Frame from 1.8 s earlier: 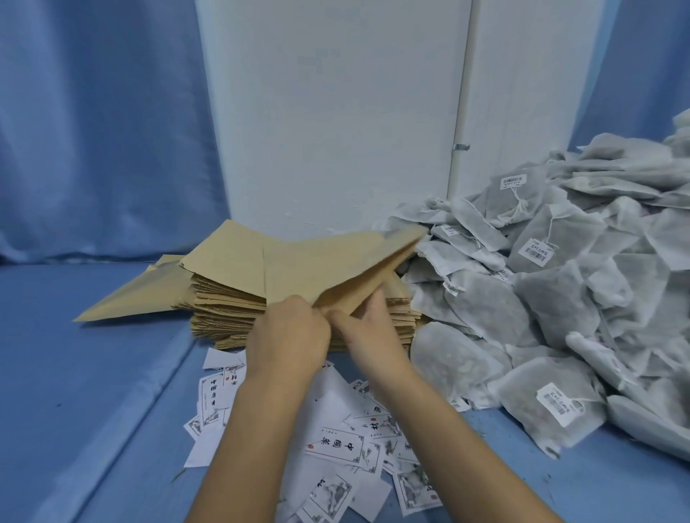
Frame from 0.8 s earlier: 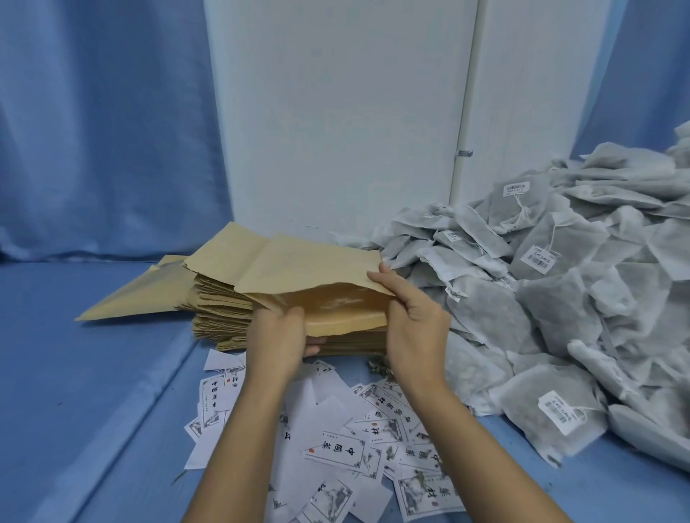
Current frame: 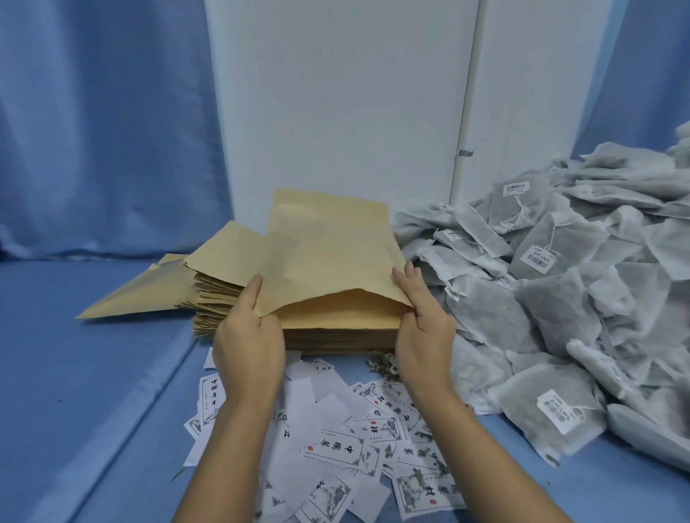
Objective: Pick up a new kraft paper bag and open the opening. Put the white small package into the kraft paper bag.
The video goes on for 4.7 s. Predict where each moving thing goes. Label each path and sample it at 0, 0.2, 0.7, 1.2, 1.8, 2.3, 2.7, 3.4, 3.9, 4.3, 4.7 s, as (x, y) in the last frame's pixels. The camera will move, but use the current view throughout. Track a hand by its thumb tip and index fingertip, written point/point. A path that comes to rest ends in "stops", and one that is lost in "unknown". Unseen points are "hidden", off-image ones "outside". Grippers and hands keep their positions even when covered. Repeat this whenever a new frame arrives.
kraft paper bag: (329, 262) (334, 282) (336, 290) (340, 272) (337, 199) (332, 196) (316, 244) (298, 246) (306, 250) stops
bunch of white sachets: hidden hidden hidden hidden (406, 231) (408, 229) (368, 301) (352, 338) (367, 323) (369, 322) (361, 353)
bunch of white sachets: hidden hidden hidden hidden hidden hidden (340, 319) (305, 339) stops
left hand: (257, 320)/(253, 272) (273, 313)/(274, 276) (291, 276)/(291, 253) (269, 262)/(273, 250) (281, 196)/(294, 198) (261, 200)/(281, 202) (238, 246)/(261, 242) (215, 254)/(241, 257) (224, 254)/(253, 259) stops
right hand: (413, 326)/(394, 272) (406, 323)/(386, 279) (429, 279)/(418, 265) (425, 293)/(431, 257) (404, 260)/(396, 244) (406, 257)/(392, 228) (363, 287)/(372, 253) (354, 328)/(362, 295) (326, 358)/(331, 342) (326, 356)/(326, 345) (349, 329)/(346, 296)

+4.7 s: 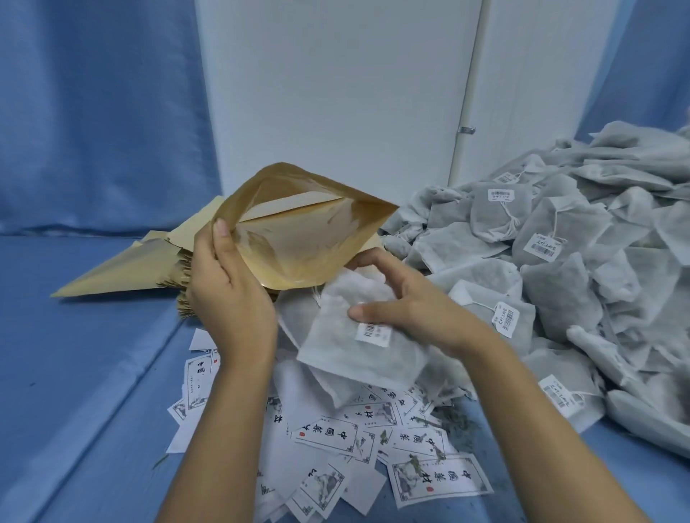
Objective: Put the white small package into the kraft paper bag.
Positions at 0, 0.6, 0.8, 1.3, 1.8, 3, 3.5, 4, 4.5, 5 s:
kraft paper bag: (302, 226) (313, 241) (334, 243) (336, 242) (333, 262) (336, 259) (324, 247) (336, 245) (351, 249) (370, 261)
bunch of white sachets: (358, 336) (340, 287) (321, 273) (326, 264) (331, 252) (331, 252) hidden hidden hidden hidden
bunch of white sachets: (296, 318) (296, 318) (296, 318) (296, 318) (332, 331) (350, 328) (367, 283) (370, 275) (373, 268) (376, 259)
left hand: (210, 227)/(238, 234) (293, 250)/(293, 240) (302, 249)/(304, 241) (296, 246)/(303, 240) (276, 242)/(293, 239) (279, 243)/(296, 243) (298, 252)/(308, 249) (312, 252)/(316, 245) (335, 257)/(333, 246) (348, 259)/(345, 243)
right hand: (345, 311)/(343, 276) (359, 279)/(338, 270) (328, 255)/(329, 256) (322, 251)/(310, 259) (344, 333)/(352, 345) (360, 306)/(361, 289) (383, 260)/(374, 270) (339, 260)/(334, 262) (334, 259)/(319, 269) (442, 308)/(439, 290)

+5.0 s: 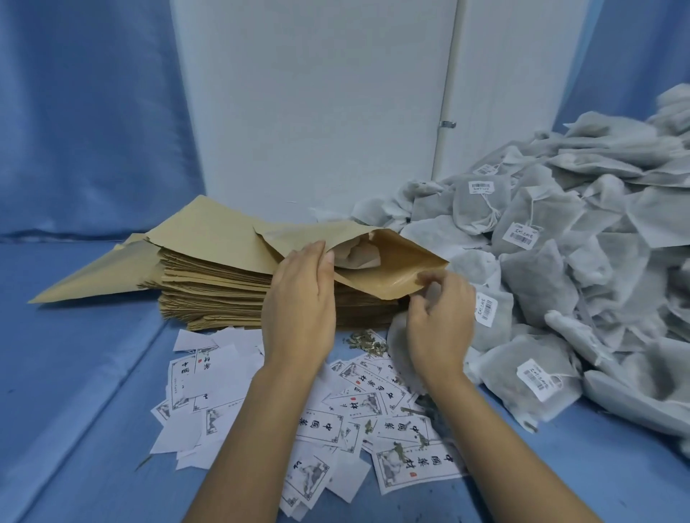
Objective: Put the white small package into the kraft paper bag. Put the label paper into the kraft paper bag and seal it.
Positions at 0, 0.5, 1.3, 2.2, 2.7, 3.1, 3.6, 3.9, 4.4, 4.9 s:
kraft paper bag: (350, 253) (356, 253) (332, 243) (342, 238) (338, 243) (341, 257) (324, 248) (334, 254) (325, 248) (345, 249)
white sachet with barcode tag: (487, 316) (449, 287) (370, 307) (347, 274) (335, 257) (335, 257) hidden hidden hidden hidden
white paper label: hidden hidden hidden hidden (310, 381) (303, 380) (330, 308) (351, 272) (340, 265) (345, 278)
left hand: (327, 252)/(325, 237) (319, 247)/(324, 239) (312, 250)/(318, 244) (323, 254)/(325, 239) (307, 257)/(313, 237) (302, 254)/(304, 238) (303, 255)/(297, 238) (295, 255)/(297, 243) (314, 255)/(318, 246) (318, 259)/(323, 253)
right hand: (424, 298)/(420, 281) (438, 301)/(428, 275) (388, 269)/(398, 267) (360, 230)/(358, 224) (331, 262)/(328, 275) (302, 385)/(334, 380) (345, 297)/(355, 293) (377, 256)/(366, 253) (367, 255)/(354, 249) (363, 270)/(352, 265)

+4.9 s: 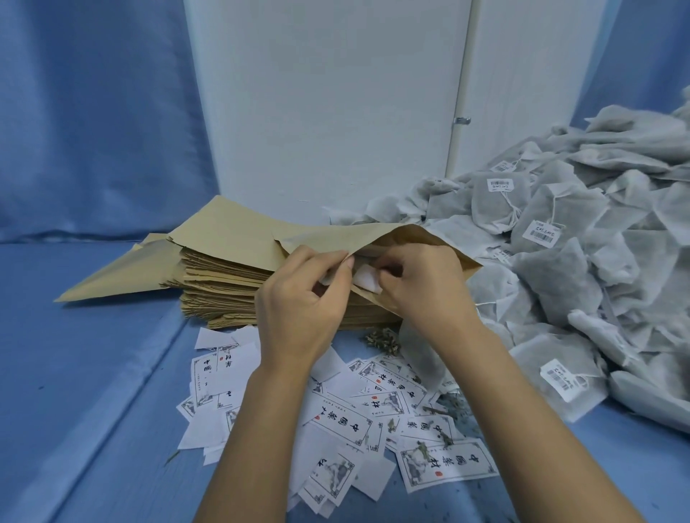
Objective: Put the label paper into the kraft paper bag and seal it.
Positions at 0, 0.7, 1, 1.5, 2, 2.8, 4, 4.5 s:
kraft paper bag: (367, 248) (371, 250) (373, 251) (370, 244) (369, 258) (369, 260) (370, 258) (353, 258)
left hand: (341, 258)/(346, 252) (340, 259)/(345, 253) (340, 260)/(345, 254) (334, 253)/(339, 254) (332, 276)/(323, 293) (354, 286)/(354, 303) (339, 281)/(337, 285) (354, 278)/(359, 295)
right hand: (384, 269)/(373, 264) (363, 287)/(362, 286) (365, 289)/(359, 288) (363, 266)/(379, 278) (327, 275)/(321, 317) (354, 287)/(364, 304) (372, 284)/(381, 296) (364, 283)/(372, 299)

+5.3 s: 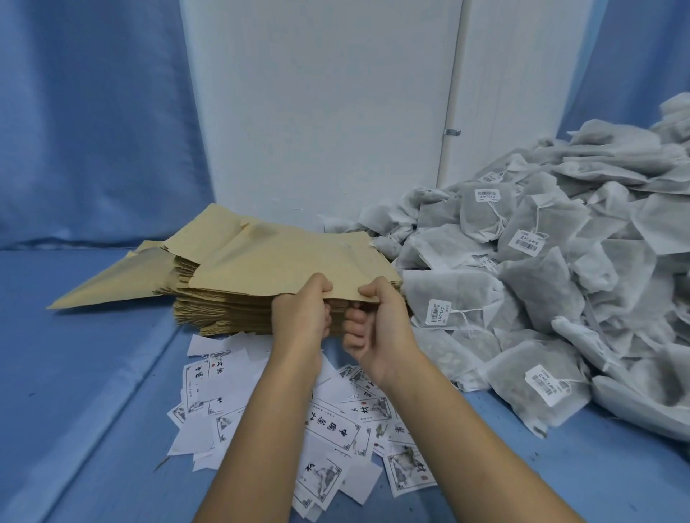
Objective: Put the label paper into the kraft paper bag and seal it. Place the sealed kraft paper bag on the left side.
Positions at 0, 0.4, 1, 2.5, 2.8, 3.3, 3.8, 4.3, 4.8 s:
kraft paper bag: (296, 262) (289, 260) (281, 259) (296, 264) (233, 226) (110, 233) (87, 271) stops
kraft paper bag: (207, 232) (207, 232) (207, 232) (207, 232) (207, 232) (207, 232) (207, 232) (287, 251) (255, 259)
left hand: (331, 285)/(322, 297) (333, 286)/(328, 300) (332, 287)/(331, 303) (297, 288)/(282, 272) (225, 256)/(212, 234) (63, 248)/(89, 248) (123, 252)/(126, 236) (218, 305)/(223, 302) (209, 270)/(217, 248)
right hand: (352, 292)/(359, 305) (357, 297)/(371, 307) (348, 294)/(358, 303) (344, 294)/(338, 303) (292, 278)/(292, 260) (111, 228)/(131, 218) (178, 224)/(156, 210) (300, 276)/(304, 276) (339, 309)/(308, 284)

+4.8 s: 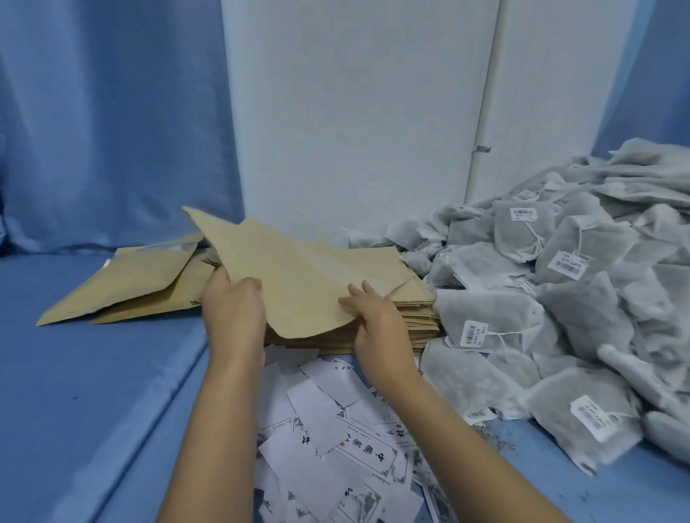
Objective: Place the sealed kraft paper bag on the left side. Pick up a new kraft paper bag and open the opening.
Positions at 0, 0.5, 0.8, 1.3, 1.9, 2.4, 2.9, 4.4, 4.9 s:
kraft paper bag: (296, 275) (341, 280) (346, 282) (342, 280) (349, 281) (340, 279) (315, 212) (359, 290) (370, 278)
left hand: (250, 284)/(259, 262) (363, 322)/(371, 292) (362, 322)/(373, 301) (357, 315)/(371, 301) (366, 295)/(370, 291) (287, 304)/(297, 263) (326, 284)/(348, 283) (321, 273)/(323, 254) (327, 269)/(327, 250)
right hand: (373, 326)/(341, 300) (363, 326)/(354, 301) (374, 330)/(360, 312) (373, 329)/(361, 307) (378, 325)/(382, 320) (415, 301)/(408, 294) (377, 321)/(349, 264) (458, 309)/(460, 283) (452, 342)/(461, 351)

